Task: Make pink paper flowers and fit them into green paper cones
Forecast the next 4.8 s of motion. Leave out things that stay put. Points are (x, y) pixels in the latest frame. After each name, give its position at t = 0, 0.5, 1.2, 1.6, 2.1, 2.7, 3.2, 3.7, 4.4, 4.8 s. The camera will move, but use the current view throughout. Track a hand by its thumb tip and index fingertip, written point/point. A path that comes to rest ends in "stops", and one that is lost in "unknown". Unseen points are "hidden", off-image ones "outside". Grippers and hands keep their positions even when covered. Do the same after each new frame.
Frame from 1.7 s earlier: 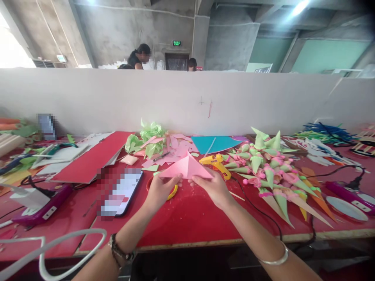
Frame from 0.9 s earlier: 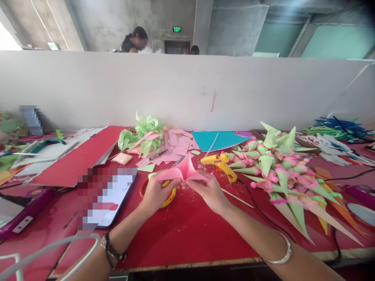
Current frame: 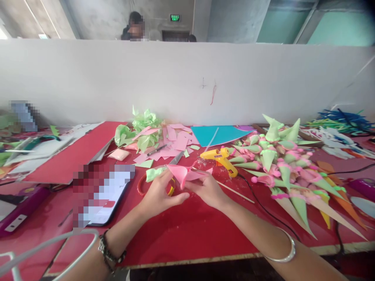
folded pink paper: (183, 175) (178, 175) (179, 184) (184, 180) (186, 177) (182, 177) (181, 178) (181, 176) (189, 184) (185, 182)
left hand: (186, 190)/(183, 182) (180, 178)/(182, 176) (184, 185)/(181, 191) (185, 185)/(180, 196) (184, 181)/(174, 194) (184, 181)/(178, 191) (179, 175)/(174, 192) (176, 174)/(170, 191) (184, 180)/(182, 200) (179, 175)/(176, 198)
right hand: (182, 183)/(179, 181) (185, 177)/(184, 172) (186, 179)/(185, 185) (189, 174)/(193, 184) (190, 171)/(194, 181) (186, 178)/(195, 185) (184, 182)/(183, 171) (185, 186)/(179, 183) (188, 175)/(189, 168) (187, 184)/(177, 178)

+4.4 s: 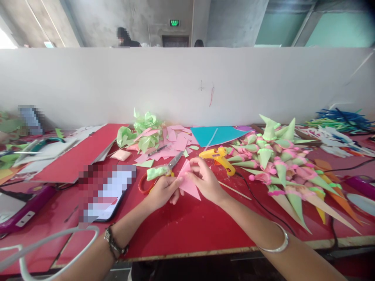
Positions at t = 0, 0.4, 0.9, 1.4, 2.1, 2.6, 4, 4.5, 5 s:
folded pink paper: (188, 181) (183, 179) (183, 174) (186, 174) (189, 182) (187, 170) (178, 180) (178, 177) (176, 183)
left hand: (183, 178)/(181, 197) (178, 172)/(176, 195) (181, 179)/(185, 192) (185, 182)/(183, 198) (186, 184)/(184, 197) (182, 176)/(178, 193) (183, 179)/(175, 191) (178, 176)/(170, 192) (178, 175)/(167, 187)
right hand: (187, 172)/(188, 167) (185, 181)/(176, 175) (184, 177)/(189, 183) (184, 178)/(186, 166) (188, 169)/(184, 178) (185, 172)/(186, 188) (184, 185)/(193, 191) (184, 182)/(196, 187) (181, 187)/(186, 196)

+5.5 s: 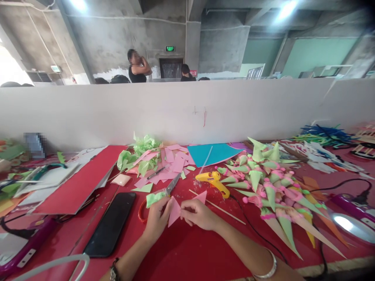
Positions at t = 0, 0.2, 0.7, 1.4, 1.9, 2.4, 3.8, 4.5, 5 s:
folded pink paper: (175, 211) (175, 214) (184, 218) (190, 224) (190, 224) (193, 222) (162, 219) (175, 193) (180, 187)
thin wooden stick: (217, 207) (217, 207) (217, 207) (217, 207) (217, 207) (220, 218) (195, 188) (191, 184) (186, 186)
left hand: (173, 200)/(170, 213) (176, 202)/(173, 213) (190, 231)/(188, 221) (180, 232)/(179, 218) (184, 228)/(183, 229) (192, 225)/(184, 216) (163, 219)/(159, 221) (174, 193)/(170, 197) (178, 191)/(173, 191)
right hand: (180, 213)/(185, 222) (179, 214)/(186, 222) (189, 216)/(196, 227) (210, 227)/(214, 241) (221, 213)/(218, 204) (230, 225)/(231, 227) (198, 197)/(196, 191) (197, 191)/(190, 189) (192, 191)/(184, 187)

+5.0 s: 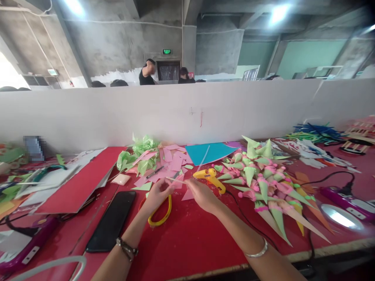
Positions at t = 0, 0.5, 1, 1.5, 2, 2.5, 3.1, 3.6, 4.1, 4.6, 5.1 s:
folded pink paper: (177, 182) (176, 190) (181, 189) (184, 192) (186, 190) (186, 193) (186, 197) stops
thin wooden stick: (183, 183) (185, 189) (186, 193) (188, 195) (190, 194) (189, 197) hidden hidden hidden hidden hidden
left hand: (176, 187)/(171, 188) (178, 192)/(173, 198) (179, 194)/(181, 187) (183, 195)/(185, 194) (182, 190)/(183, 193) (179, 190)/(178, 205) (179, 190)/(177, 207) (183, 197)/(182, 211) (178, 189)/(179, 206) (179, 191)/(179, 207) (182, 196)/(180, 204)
right hand: (189, 187)/(182, 183) (188, 191)/(183, 191) (187, 194)/(186, 198) (185, 196)/(187, 198) (186, 194)/(186, 199) (185, 195)/(183, 198) (184, 198)/(183, 196) (184, 201)/(188, 215) (185, 200)/(181, 202) (183, 198)/(176, 200) (182, 199)/(179, 203)

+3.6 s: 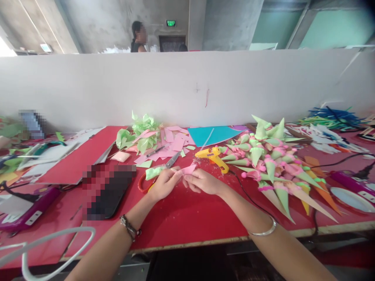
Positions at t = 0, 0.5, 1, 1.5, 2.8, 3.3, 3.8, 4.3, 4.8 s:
left hand: (183, 172)/(181, 186) (178, 165)/(178, 182) (179, 166)/(178, 183) (182, 172)/(179, 180) (182, 171)/(176, 185) (183, 174)/(180, 179) (180, 166)/(176, 181) stops
right hand: (183, 176)/(187, 189) (184, 175)/(180, 178) (183, 174)/(176, 176) (182, 174)/(178, 179) (182, 178)/(180, 181) (183, 175)/(185, 184) (184, 175)/(188, 176) (183, 176)/(187, 177) (183, 174)/(189, 173)

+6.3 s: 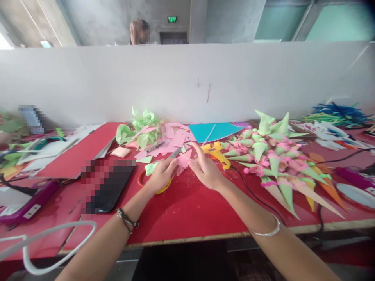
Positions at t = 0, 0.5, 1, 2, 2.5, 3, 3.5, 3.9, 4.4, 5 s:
folded pink paper: (183, 160) (187, 166) (186, 164) (186, 165) (187, 164) (186, 166) (184, 168) stops
thin wooden stick: (193, 170) (183, 169) (178, 166) (190, 170) hidden hidden hidden hidden hidden hidden
left hand: (179, 160)/(180, 173) (180, 168)/(180, 181) (183, 166)/(180, 177) (181, 162)/(176, 177) (180, 161)/(178, 177) (180, 161)/(176, 177) (177, 156)/(175, 176) (180, 161)/(180, 171) (180, 161)/(173, 176) (182, 166)/(174, 176)
right hand: (188, 163)/(189, 145) (184, 169)/(182, 160) (185, 169)/(186, 175) (183, 171)/(176, 165) (184, 167)/(187, 181) (181, 170)/(177, 173) (186, 168)/(181, 166) (184, 167)/(183, 176) (184, 171)/(182, 174) (184, 170)/(185, 179)

